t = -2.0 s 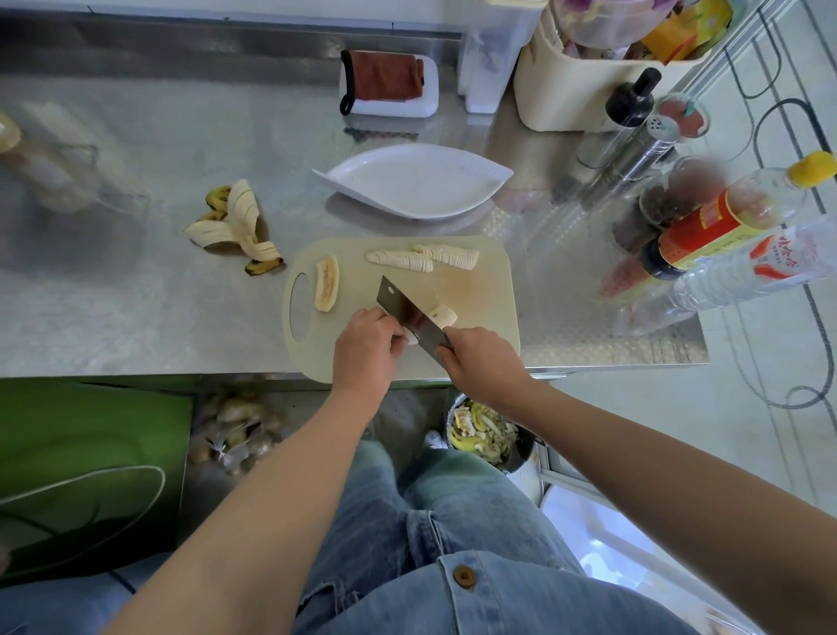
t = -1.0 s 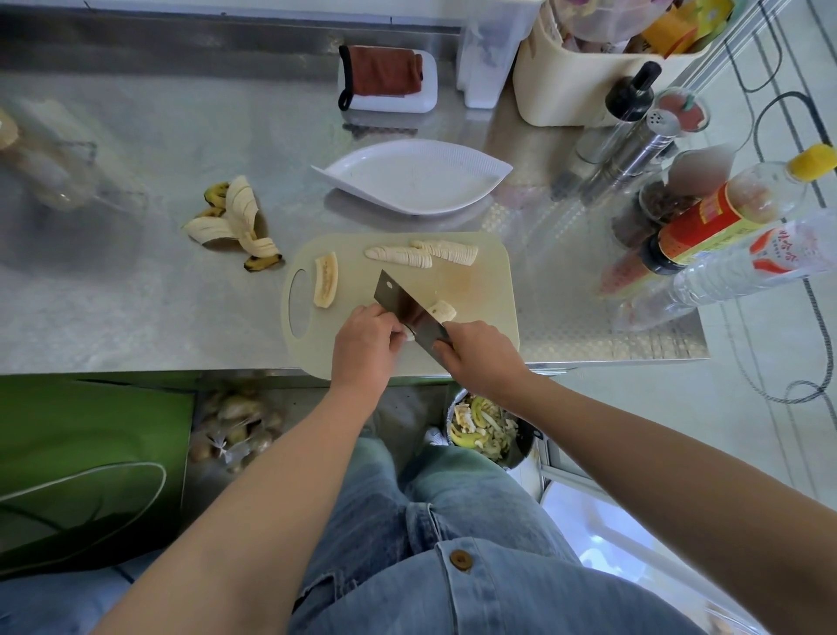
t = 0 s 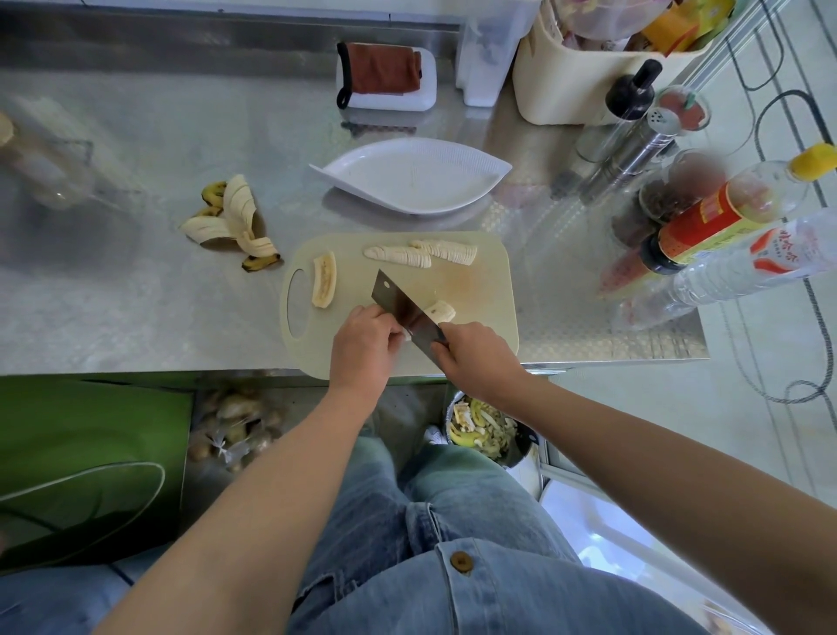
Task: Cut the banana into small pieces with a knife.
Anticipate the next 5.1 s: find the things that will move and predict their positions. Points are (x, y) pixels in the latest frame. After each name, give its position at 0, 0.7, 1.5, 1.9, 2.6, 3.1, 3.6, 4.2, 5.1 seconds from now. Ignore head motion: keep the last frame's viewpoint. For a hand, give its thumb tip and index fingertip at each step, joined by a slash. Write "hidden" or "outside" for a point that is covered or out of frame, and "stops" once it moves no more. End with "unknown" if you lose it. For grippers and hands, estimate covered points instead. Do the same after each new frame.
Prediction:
steel cleaver with dark handle: (413, 319) (412, 317) (412, 316) (414, 322) (413, 312) (413, 322) (414, 318) (414, 312) (450, 336)
left hand: (397, 337)/(394, 335) (395, 337)/(394, 337) (392, 338)/(392, 342) (394, 337)/(393, 339) (391, 337)/(391, 341) (392, 338)/(390, 340) (392, 337)/(392, 340) (388, 338)/(391, 341) (375, 327)/(371, 294)
right hand: (436, 340)/(449, 350) (437, 338)/(450, 349) (437, 338)/(451, 350) (436, 346)/(450, 360) (436, 334)/(447, 348) (436, 341)/(450, 353) (440, 340)/(450, 354) (440, 332)/(448, 341) (471, 330)/(473, 324)

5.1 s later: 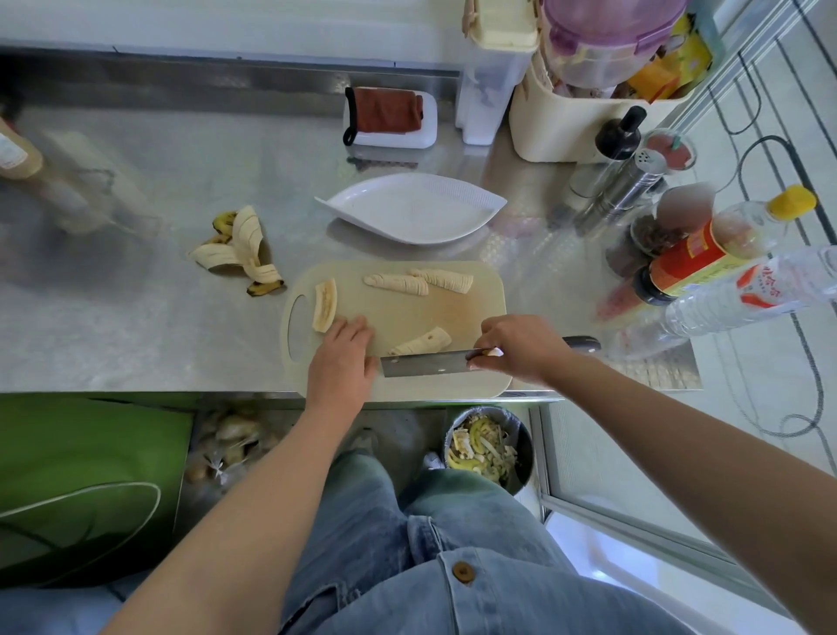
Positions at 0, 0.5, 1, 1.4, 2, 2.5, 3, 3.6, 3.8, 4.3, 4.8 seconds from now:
steel cleaver with dark handle: (445, 363) (434, 315) (435, 300) (432, 316) (437, 298) (437, 300) (436, 304) (428, 325) (425, 316) (423, 319) (421, 324)
peeled banana piece: (424, 343) (422, 313) (420, 288) (429, 294) stops
peeled banana piece: (324, 304) (324, 304) (324, 304) (324, 304) (324, 304) (330, 301) (368, 331) (394, 343) stops
left hand: (372, 351)/(369, 320) (375, 351)/(359, 320) (389, 350)/(359, 322) (388, 350)/(359, 321) (385, 346)/(360, 325) (340, 309)/(314, 286) (376, 336)/(365, 314) (397, 354)/(389, 334) (398, 350)/(386, 335) stops
right hand: (465, 357)/(467, 350) (456, 311)/(463, 309) (456, 298)/(466, 295) (454, 310)/(461, 308) (459, 300)/(468, 302) (459, 311)/(469, 320) (458, 319)/(476, 331) (449, 345)/(468, 361) (450, 337)/(469, 356) (447, 337)/(459, 354) (446, 341)/(457, 358)

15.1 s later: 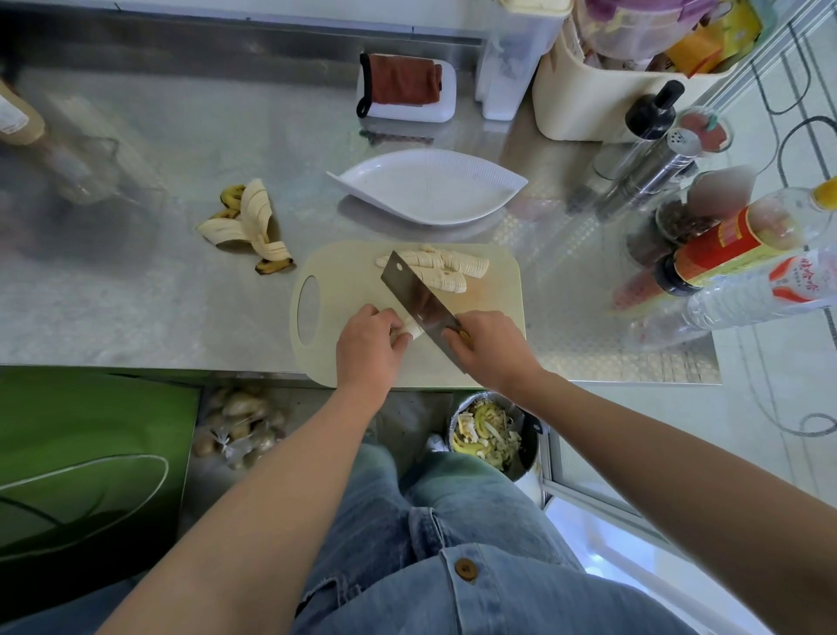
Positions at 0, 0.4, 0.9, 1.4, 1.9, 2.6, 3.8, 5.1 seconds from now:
steel cleaver with dark handle: (422, 306) (421, 308) (419, 306) (420, 308) (419, 313) (422, 321) (415, 314) (414, 322)
left hand: (405, 330)/(397, 323) (406, 330)/(398, 323) (402, 335)/(393, 329) (401, 334)/(392, 330) (401, 335)/(392, 328) (401, 336)/(392, 328) (394, 348)/(391, 333) (392, 348)/(389, 335)

